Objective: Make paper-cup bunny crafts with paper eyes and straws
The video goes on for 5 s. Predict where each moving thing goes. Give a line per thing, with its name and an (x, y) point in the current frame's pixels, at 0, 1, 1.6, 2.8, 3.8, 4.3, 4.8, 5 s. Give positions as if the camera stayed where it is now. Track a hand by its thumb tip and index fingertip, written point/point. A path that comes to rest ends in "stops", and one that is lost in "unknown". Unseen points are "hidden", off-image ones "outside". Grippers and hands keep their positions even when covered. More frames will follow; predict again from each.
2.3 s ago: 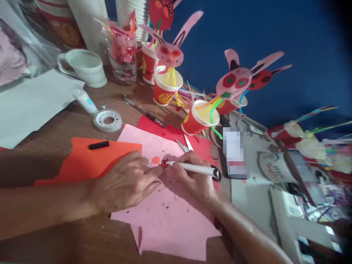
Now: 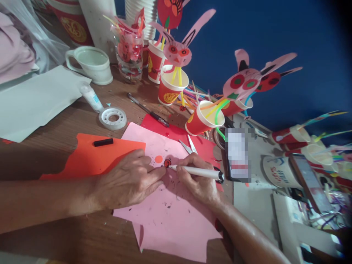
white marker pen: (196, 172) (194, 168) (196, 169) (201, 163) (198, 169) (198, 171) (205, 170) (195, 174)
black marker cap: (103, 142) (103, 142) (103, 142) (103, 142) (99, 142) (157, 150) (143, 136) (142, 138)
left hand: (161, 177)/(163, 173) (161, 179)/(162, 174) (160, 178)/(163, 172) (159, 178)/(169, 172) (90, 140)/(97, 136) (155, 153)/(157, 153) (139, 140)/(151, 136) (140, 148)/(149, 147)
right hand: (177, 167)/(181, 171) (175, 165)/(179, 167) (178, 165)/(181, 168) (187, 158)/(190, 152) (185, 161)/(181, 154) (186, 164)/(182, 154) (192, 163)/(188, 154) (185, 170)/(180, 164)

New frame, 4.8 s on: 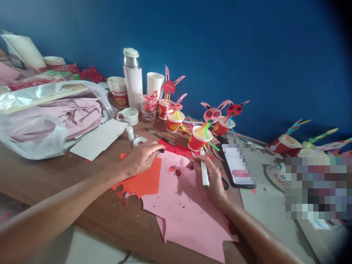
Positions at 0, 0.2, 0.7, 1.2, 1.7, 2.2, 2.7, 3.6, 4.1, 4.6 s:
white marker pen: (204, 169) (198, 173) (203, 166) (201, 171) (199, 176) (198, 178) stops
black marker cap: (161, 150) (160, 152) (157, 158) (155, 163) stops
small red-orange paper circle: (172, 169) (172, 169) (172, 169) (173, 178) (173, 181) stops
left hand: (159, 151)/(165, 150) (159, 158)/(165, 158) (167, 179)/(172, 171) (172, 184)/(172, 181) (170, 190)/(171, 187) (170, 189)/(170, 187) (170, 188)/(170, 186) (170, 187)/(168, 191) stops
right hand: (194, 165)/(191, 160) (190, 171)/(186, 166) (192, 164)/(192, 156) unknown

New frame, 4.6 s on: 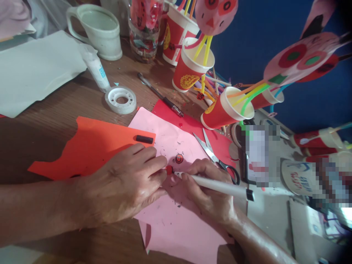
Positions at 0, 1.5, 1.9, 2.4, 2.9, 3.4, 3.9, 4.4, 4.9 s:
white marker pen: (214, 185) (211, 186) (210, 187) (208, 185) (206, 177) (205, 173) stops
left hand: (163, 182)/(160, 182) (151, 175)/(149, 185) (147, 175)/(148, 184) (149, 176)/(150, 186) (148, 191)/(159, 193) (151, 193)/(162, 184) (152, 194)/(156, 190) (152, 196)/(155, 192) (153, 198)/(152, 197)
right hand: (185, 174)/(191, 180) (180, 177)/(186, 180) (179, 177)/(183, 180) (176, 177)/(178, 178) (177, 173)/(181, 176) (176, 171)/(181, 175) (176, 171)/(181, 176) (176, 171)/(180, 175) (174, 170)/(179, 173)

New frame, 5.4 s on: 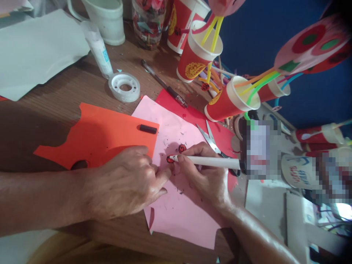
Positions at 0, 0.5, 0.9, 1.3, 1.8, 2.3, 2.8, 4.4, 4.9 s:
white marker pen: (208, 161) (209, 160) (210, 160) (210, 159) (212, 158) (213, 158) (215, 159) (250, 157) (226, 165)
small red-orange paper circle: (171, 159) (171, 159) (171, 159) (172, 158) (172, 158) (172, 158) (172, 158) (176, 164) (176, 164)
left hand: (160, 186)/(159, 179) (162, 186)/(164, 175) (165, 185)/(167, 171) (165, 178)/(170, 164) (166, 182)/(168, 167) (167, 181)/(171, 165) (167, 181)/(168, 166) unknown
right hand: (178, 158)/(183, 160) (181, 156)/(185, 159) (181, 155)/(186, 159) (181, 155)/(186, 159) (185, 153)/(189, 158) (185, 154)/(190, 159) (187, 155)/(193, 160) (222, 146)/(222, 142) (198, 160)/(200, 164)

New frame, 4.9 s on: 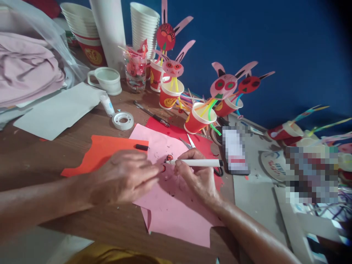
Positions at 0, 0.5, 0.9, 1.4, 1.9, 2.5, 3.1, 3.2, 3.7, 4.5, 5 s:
white marker pen: (195, 163) (190, 164) (184, 163) (184, 164) (184, 164) (188, 160) stops
left hand: (156, 174)/(159, 174) (157, 187)/(155, 180) (159, 188)/(156, 180) (159, 190)/(160, 175) (160, 191)/(158, 178) (159, 190)/(160, 178) (159, 191)/(156, 181) (159, 191)/(156, 181) (159, 189)/(157, 180) (156, 187)/(159, 178) (158, 186)/(158, 179)
right hand: (176, 162)/(179, 165) (173, 164)/(175, 166) (169, 164)/(171, 167) (167, 165)/(170, 167) (168, 164)/(170, 167) (173, 162)/(175, 164) (170, 164)/(171, 166) (170, 163)/(172, 166) (172, 164)/(174, 165) (173, 165)/(175, 166) (175, 164)/(176, 166)

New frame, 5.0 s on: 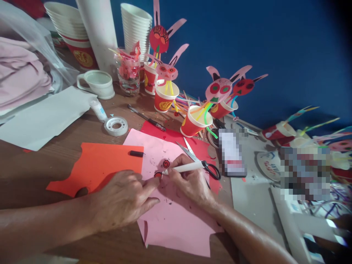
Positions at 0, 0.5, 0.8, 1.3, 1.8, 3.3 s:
white marker pen: (184, 168) (193, 162) (200, 164) (201, 167) (193, 171) (200, 175)
black marker cap: (136, 153) (136, 153) (136, 152) (145, 155) (150, 163) (138, 139)
left hand: (154, 195)/(154, 187) (147, 174)/(152, 174) (138, 151)/(142, 149) (147, 158)/(148, 156) (152, 168)/(152, 166) (154, 191)/(158, 189)
right hand: (172, 171)/(172, 173) (179, 162)/(180, 164) (184, 161)/(185, 160) (185, 165)/(184, 161) (187, 167)/(181, 167) (183, 168)/(182, 167)

